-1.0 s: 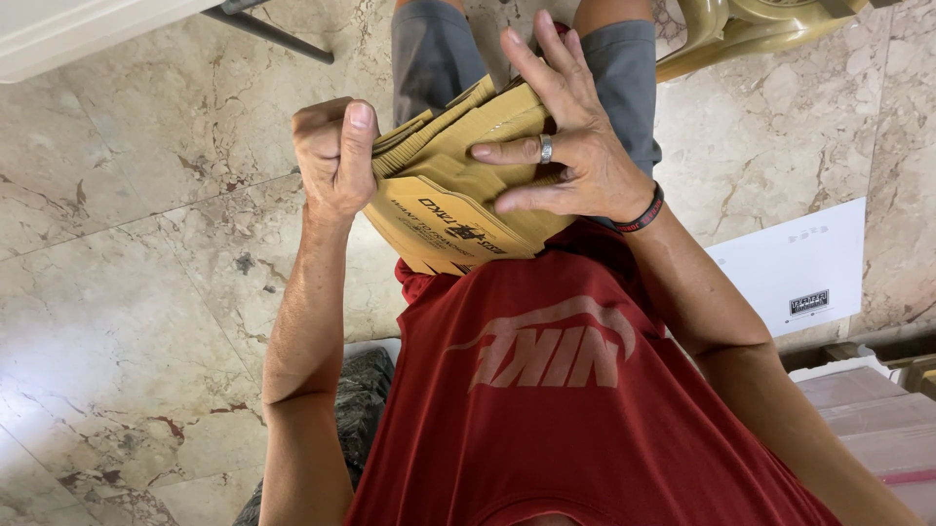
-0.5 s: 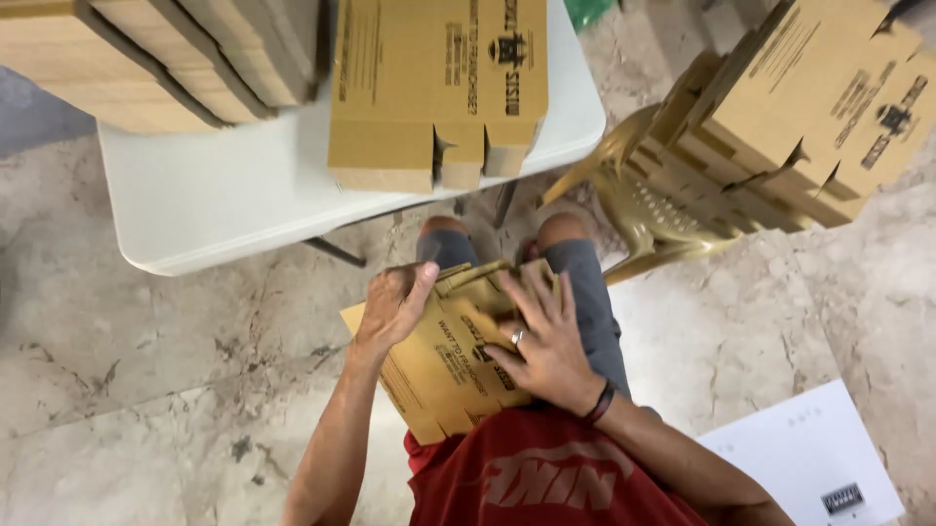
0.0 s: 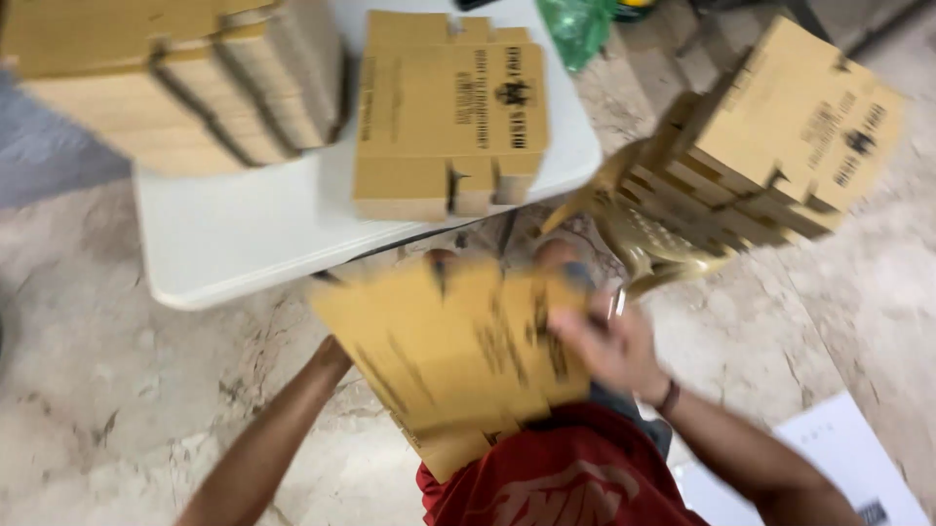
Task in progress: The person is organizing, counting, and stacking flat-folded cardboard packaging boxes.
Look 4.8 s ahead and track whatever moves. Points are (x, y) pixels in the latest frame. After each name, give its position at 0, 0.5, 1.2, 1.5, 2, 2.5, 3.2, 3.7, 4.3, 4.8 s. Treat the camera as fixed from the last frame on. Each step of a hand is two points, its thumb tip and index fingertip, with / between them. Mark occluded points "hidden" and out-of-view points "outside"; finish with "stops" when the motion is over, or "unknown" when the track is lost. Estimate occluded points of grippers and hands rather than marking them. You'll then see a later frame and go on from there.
bundle of flat brown cardboard boxes: (446, 373) (474, 382) (306, 355) (109, 196) (155, 188) (150, 227) (11, 160) (822, 80) (789, 130) (797, 136)
single flat brown cardboard box: (475, 343) (444, 113) stops
left hand: (420, 333)/(431, 301) (431, 359)/(439, 327) (231, 409)/(220, 400) (74, 276)/(26, 245) (127, 271)/(61, 248) (132, 281)/(88, 261) (104, 286)/(96, 344) (713, 58)/(743, 9) (733, 96)/(716, 75) (701, 179)/(686, 123)
right hand: (554, 321)/(575, 318) (541, 91)/(565, 48) (391, 363)/(399, 330) (249, 171)/(239, 131) (262, 176)/(250, 110) (53, 224)/outside outside outside (870, 119)/(877, 160) (826, 229)/(842, 213)

